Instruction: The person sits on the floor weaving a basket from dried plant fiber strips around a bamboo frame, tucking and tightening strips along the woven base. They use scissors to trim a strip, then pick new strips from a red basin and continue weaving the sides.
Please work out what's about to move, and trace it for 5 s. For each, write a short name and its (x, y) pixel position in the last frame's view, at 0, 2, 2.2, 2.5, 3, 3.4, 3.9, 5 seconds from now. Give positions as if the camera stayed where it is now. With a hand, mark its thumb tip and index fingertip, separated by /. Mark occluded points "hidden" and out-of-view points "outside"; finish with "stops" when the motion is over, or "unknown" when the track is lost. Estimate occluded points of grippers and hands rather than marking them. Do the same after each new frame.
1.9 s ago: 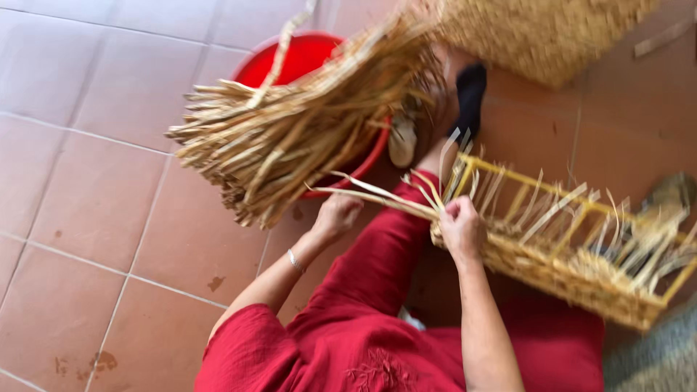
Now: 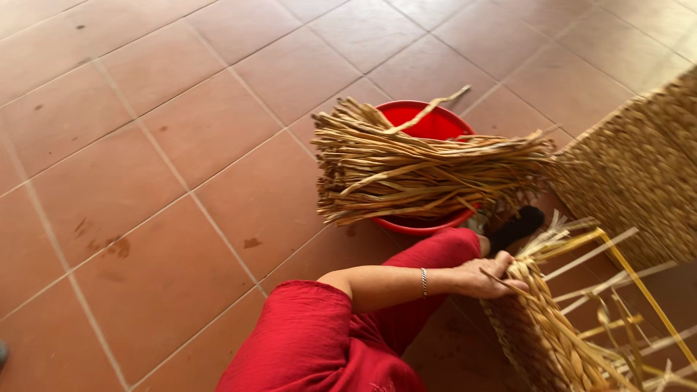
partly woven basket with yellow frame: (583, 321) (570, 317) (559, 313) (564, 367) (530, 386) (534, 388) (523, 371) (525, 375)
left hand: (525, 290)/(510, 261) (512, 297)/(507, 276) (497, 296)/(495, 281) (474, 311)/(470, 291) outside outside outside outside

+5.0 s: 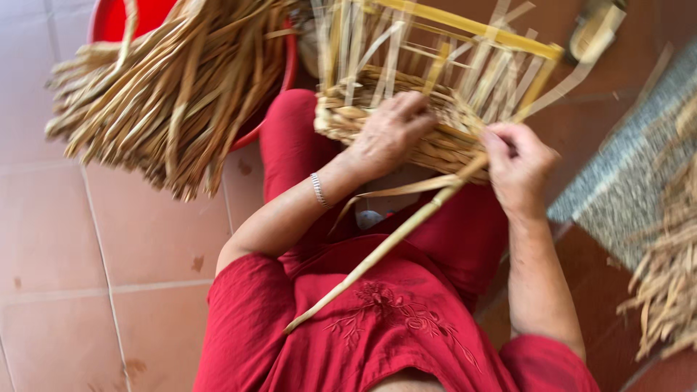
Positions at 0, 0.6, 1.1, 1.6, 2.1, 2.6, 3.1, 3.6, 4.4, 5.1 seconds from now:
partly woven basket with yellow frame: (425, 98) (446, 71) (443, 76) (418, 113) (412, 115) (416, 113) (416, 114) (408, 111) (412, 122) (416, 115)
long pale dried fiber strip: hidden hidden (221, 72) (248, 109) (329, 121) (331, 120) (312, 129) (309, 111) (303, 126) (302, 118)
left hand: (422, 133)/(433, 118) (201, 128)/(196, 124) (221, 142)/(227, 128) (354, 158)/(354, 126) (455, 167)/(458, 159) (419, 208)/(455, 189) (384, 137)/(396, 133) (438, 127)/(439, 123) (387, 143)/(398, 117) (383, 179)/(393, 154)
right hand: (489, 132)/(492, 130) (513, 120)/(520, 111) (507, 126)/(513, 121) (487, 153)/(493, 152) (478, 173)/(487, 175) (472, 144)/(490, 121) (461, 162)/(461, 144) (463, 154)/(471, 144) (444, 150)/(450, 150) (453, 134)/(469, 120)

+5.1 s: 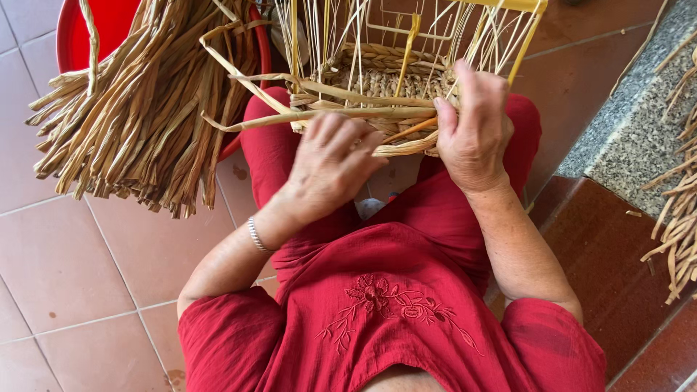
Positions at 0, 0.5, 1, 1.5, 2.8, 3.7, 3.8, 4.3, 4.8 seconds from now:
partly woven basket with yellow frame: (397, 78) (391, 78) (387, 77) (388, 72) (392, 83) (397, 35) (392, 33) (401, 39) (407, 75)
long pale dried fiber strip: (274, 105) (266, 110) (306, 112) (298, 79) (278, 106) (254, 102) (232, 90) (225, 97) (237, 136)
left hand: (373, 155)/(378, 127) (363, 127)/(368, 118) (401, 188)/(423, 163) (395, 96)/(412, 61) (367, 119)/(374, 81) (347, 89)/(329, 92) (325, 82)/(305, 86) (313, 75)/(288, 62) (323, 113)/(304, 103)
right hand: (442, 93)/(457, 73) (433, 150)/(424, 107) (432, 110)/(439, 99) (436, 105)/(443, 96) (410, 111)/(415, 115) (417, 67)/(426, 64) (415, 67)/(424, 60) (498, 73)/(529, 48) (503, 93)/(515, 92)

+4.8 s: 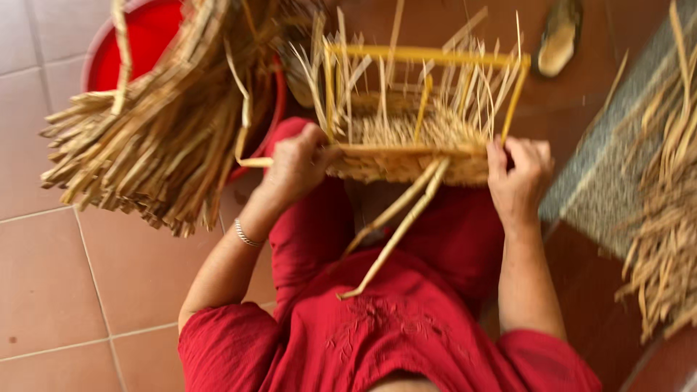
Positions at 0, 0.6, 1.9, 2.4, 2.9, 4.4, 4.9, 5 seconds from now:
long pale dried fiber strip: (261, 162) (315, 158) (294, 148) (284, 188) (284, 200) (263, 83) (346, 119) (345, 102)
left hand: (340, 148)/(324, 138) (376, 213)/(386, 186) (402, 122)/(406, 110) (367, 150)/(367, 124) (369, 151)/(375, 172) (363, 162)/(374, 144) (387, 107)/(375, 102) (366, 107)/(362, 104)
right hand: (493, 142)/(503, 143) (431, 161)/(426, 140) (405, 145)/(414, 138) (422, 138)/(425, 128) (410, 131)/(419, 127) (399, 140)/(396, 130) (405, 139)/(403, 131) (405, 136)/(402, 128)

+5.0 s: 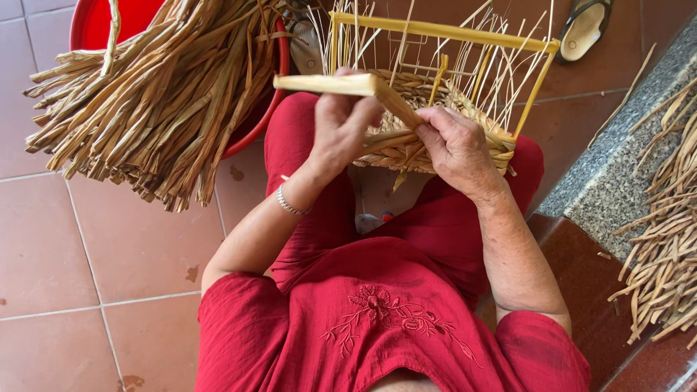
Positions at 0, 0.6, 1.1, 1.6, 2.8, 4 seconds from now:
partly woven basket with yellow frame: (430, 100) (432, 105) (431, 107) (438, 102) (436, 101) (429, 122)
long pale dried fiber strip: (354, 85) (262, 96) (243, 162) (267, 164) (253, 210) (340, 187)
left hand: (377, 93)/(372, 90) (354, 138)/(343, 98) (326, 145)/(320, 136) (337, 166)/(336, 165) (369, 153)/(370, 130) (347, 139)/(332, 135)
right hand: (416, 128)/(414, 119) (397, 128)/(400, 127) (405, 116)/(413, 122) (396, 138)/(389, 124) (386, 125)/(387, 114) (571, 176)/(574, 174)

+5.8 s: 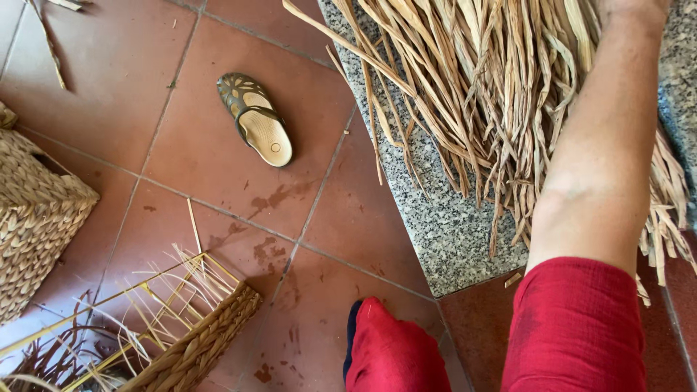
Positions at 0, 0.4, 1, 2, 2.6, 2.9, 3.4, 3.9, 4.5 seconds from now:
partly woven basket with yellow frame: hidden (122, 383) outside outside outside outside outside outside outside

